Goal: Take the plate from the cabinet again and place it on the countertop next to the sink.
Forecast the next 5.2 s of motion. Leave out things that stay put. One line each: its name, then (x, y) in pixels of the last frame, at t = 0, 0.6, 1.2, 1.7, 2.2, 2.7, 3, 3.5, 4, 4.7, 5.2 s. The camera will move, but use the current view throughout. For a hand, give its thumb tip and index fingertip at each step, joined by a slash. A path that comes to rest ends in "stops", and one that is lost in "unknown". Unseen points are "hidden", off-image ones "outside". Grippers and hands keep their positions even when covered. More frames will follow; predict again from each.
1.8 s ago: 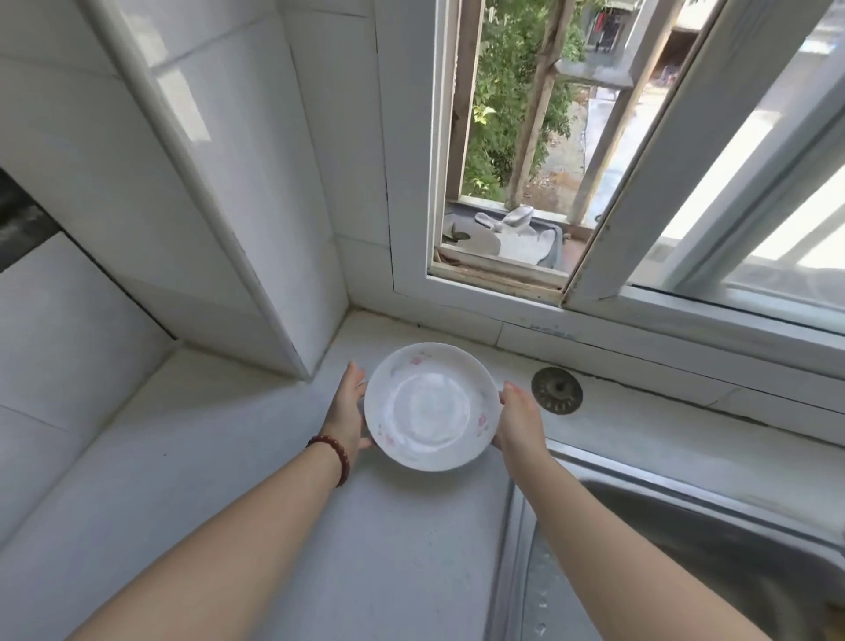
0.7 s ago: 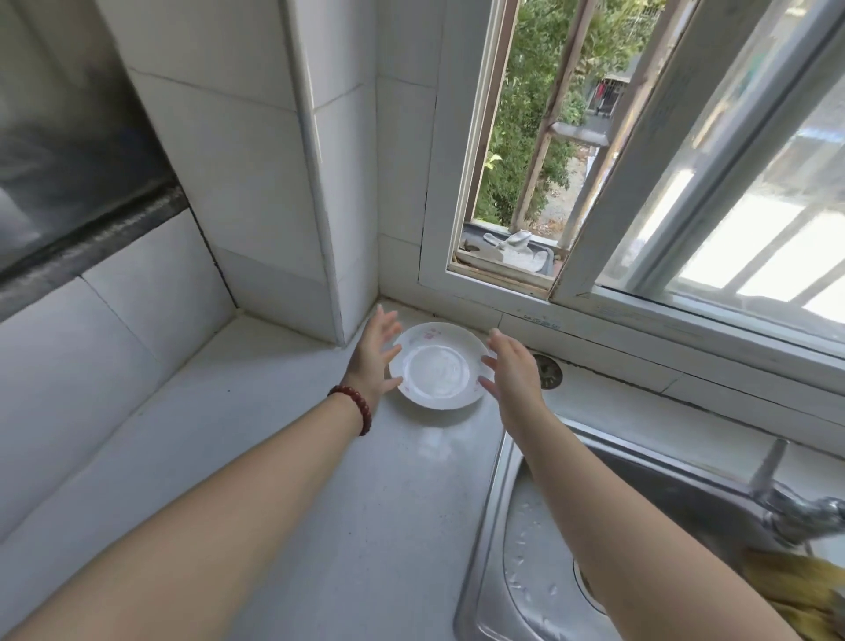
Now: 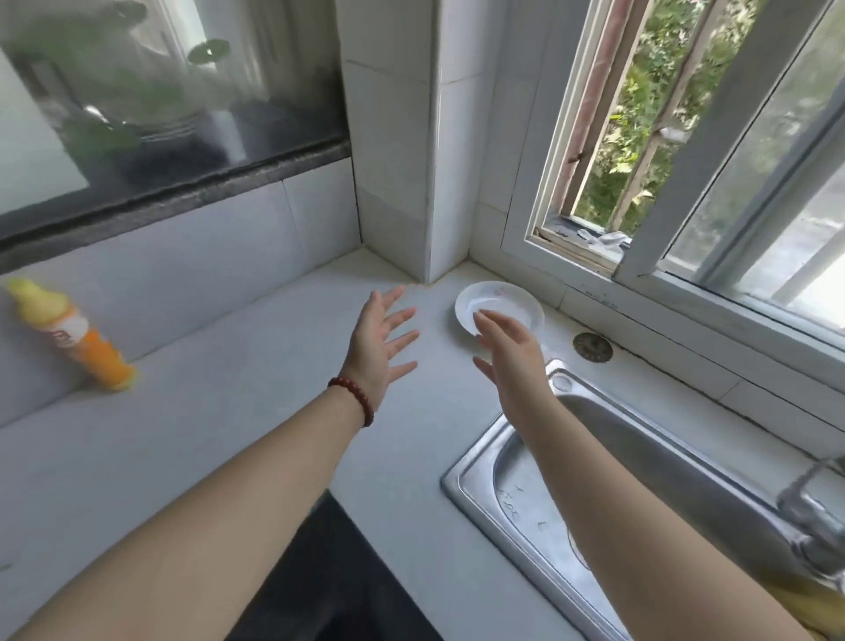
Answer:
left hand: (374, 289)/(406, 286) (50, 460)/(125, 417) unknown
right hand: (476, 315)/(475, 312) (200, 417)/(204, 407) outside unknown

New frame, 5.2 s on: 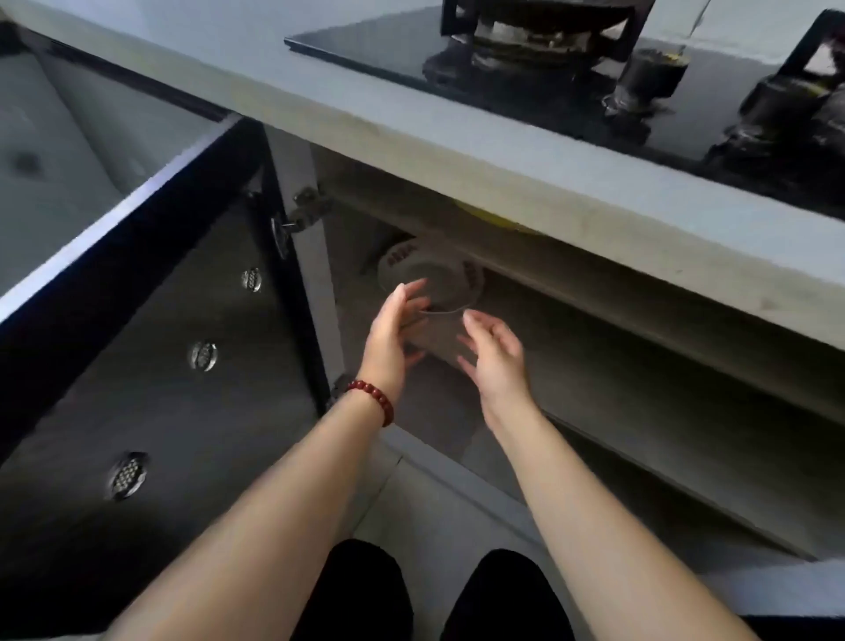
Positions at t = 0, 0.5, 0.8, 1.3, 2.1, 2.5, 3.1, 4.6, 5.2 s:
scalloped white plate with red and orange pattern: (432, 275) (432, 275) (432, 275) (432, 275) (435, 289) (448, 311) (449, 318) (441, 353) (402, 253)
left hand: (401, 285)/(431, 279) (395, 298)/(420, 298) (383, 286)/(406, 285) (375, 275)/(403, 281) (366, 279)/(395, 286) (382, 305)/(403, 310) (378, 298)/(395, 304) (366, 294)/(390, 311) (196, 160)/(261, 242)
right hand: (465, 315)/(462, 312) (462, 316)/(461, 314) (467, 311)/(465, 305) (486, 303)/(477, 296) (499, 302)/(478, 296) (519, 330)/(497, 323) (522, 327)/(505, 322) (522, 342)/(508, 346) (591, 261)/(566, 277)

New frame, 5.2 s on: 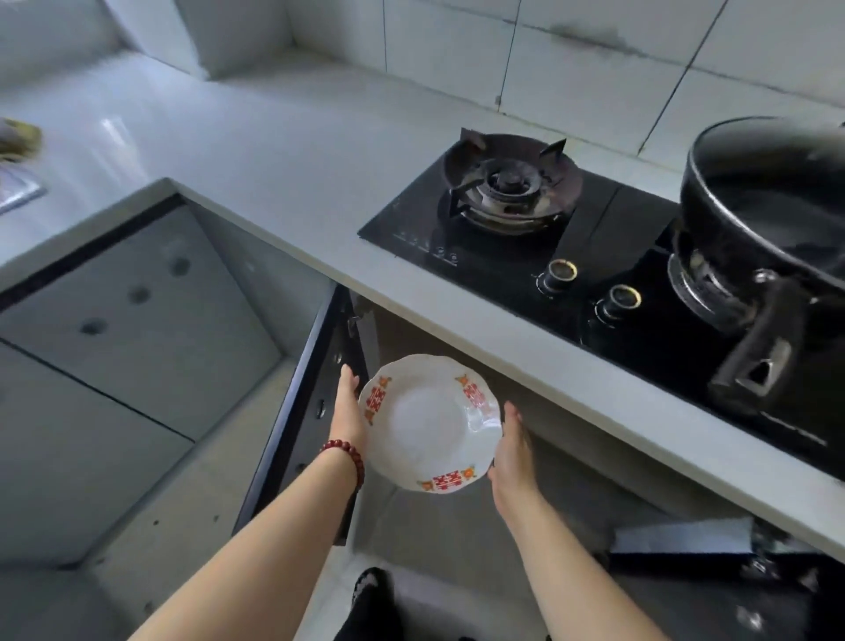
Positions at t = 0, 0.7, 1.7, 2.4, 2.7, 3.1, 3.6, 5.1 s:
scalloped white plate with red and orange pattern: (429, 423) (319, 369) outside outside outside outside outside outside
left hand: (345, 366)/(361, 375) (97, 325)/(184, 329) outside outside outside outside outside outside
right hand: (506, 405)/(505, 395) (445, 305)/(426, 303) outside outside outside outside outside outside

